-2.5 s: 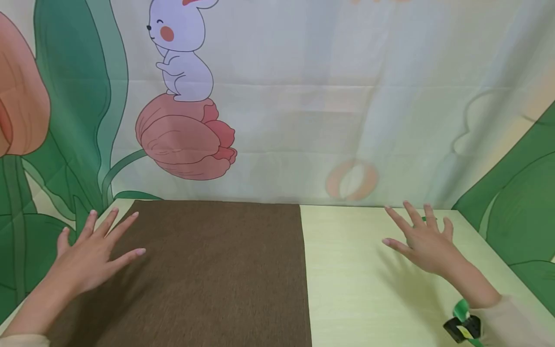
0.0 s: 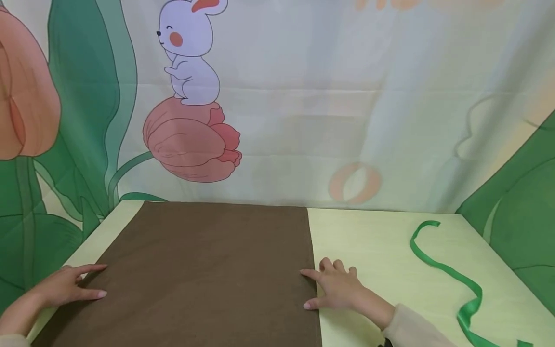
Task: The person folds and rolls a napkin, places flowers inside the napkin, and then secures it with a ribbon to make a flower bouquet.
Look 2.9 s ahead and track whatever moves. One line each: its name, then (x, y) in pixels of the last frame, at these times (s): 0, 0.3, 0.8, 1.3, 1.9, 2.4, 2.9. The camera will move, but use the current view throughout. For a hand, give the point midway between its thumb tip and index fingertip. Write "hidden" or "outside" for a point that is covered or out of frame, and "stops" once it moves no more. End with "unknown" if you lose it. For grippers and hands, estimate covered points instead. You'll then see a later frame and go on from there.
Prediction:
brown cloth napkin: (203, 277) (223, 277) (259, 278) (292, 279) (308, 278) stops
left hand: (120, 270) (139, 269) (174, 274) (206, 276) (217, 277) stops
right hand: (300, 279) (319, 280) (353, 281) (387, 283) (401, 282) stops

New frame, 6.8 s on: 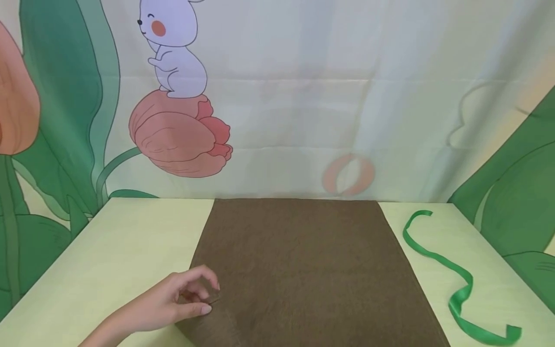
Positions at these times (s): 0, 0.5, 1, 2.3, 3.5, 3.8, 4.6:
brown cloth napkin: (304, 273) (305, 271) (307, 271) (314, 268) (315, 267) (316, 267) (304, 268)
left hand: (218, 290) (236, 270) (251, 251) (302, 220) (267, 227) (243, 229) (215, 261)

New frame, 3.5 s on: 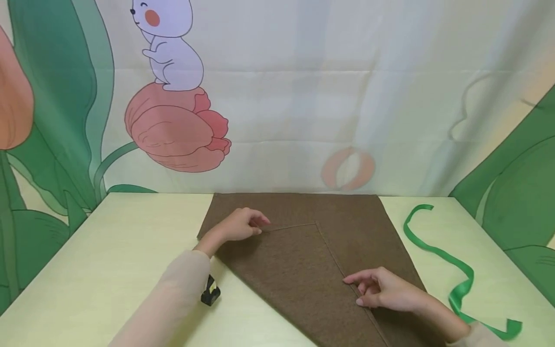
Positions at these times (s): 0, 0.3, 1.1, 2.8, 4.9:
brown cloth napkin: (315, 262) (315, 262) (304, 264) (287, 273) (283, 281)
left hand: (267, 222) (243, 224) (214, 257) (189, 317) (201, 341)
right hand: (345, 283) (344, 283) (337, 284) (325, 283) (339, 312)

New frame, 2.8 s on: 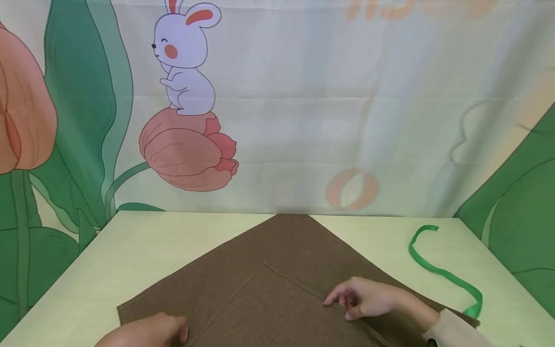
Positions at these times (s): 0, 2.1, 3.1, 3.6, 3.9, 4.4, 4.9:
brown cloth napkin: (292, 291) (289, 300) (290, 302) (290, 306) (288, 304) stops
left hand: (193, 336) outside outside (135, 341) outside outside outside
right hand: (331, 302) (346, 333) (355, 340) outside (353, 346) (353, 337) (353, 337)

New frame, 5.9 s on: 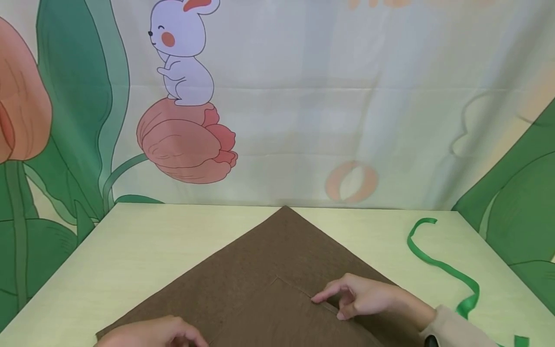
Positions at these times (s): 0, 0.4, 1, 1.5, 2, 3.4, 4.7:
brown cloth napkin: (284, 292) (285, 291) (284, 290) (285, 290) (285, 289) (284, 286) (285, 279)
left hand: (206, 346) (208, 324) (221, 287) (225, 283) (214, 293) (215, 269) (221, 247)
right hand: (322, 300) (321, 285) (320, 263) (321, 261) (319, 262) (316, 241) (314, 221)

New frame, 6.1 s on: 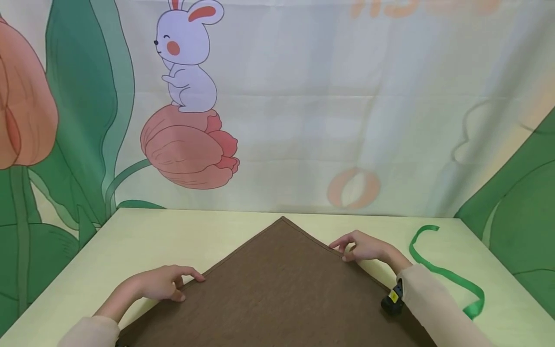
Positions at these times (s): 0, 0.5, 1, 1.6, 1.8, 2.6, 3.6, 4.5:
brown cloth napkin: (283, 296) (283, 297) (283, 297) (273, 294) (269, 294) (271, 294) (283, 295) (283, 296)
left hand: (201, 281) (178, 297) (163, 310) (150, 308) (144, 309) (147, 308) (141, 318) (141, 318)
right hand: (332, 247) (360, 270) (387, 287) (379, 287) (373, 286) (410, 307) (444, 319) (383, 279)

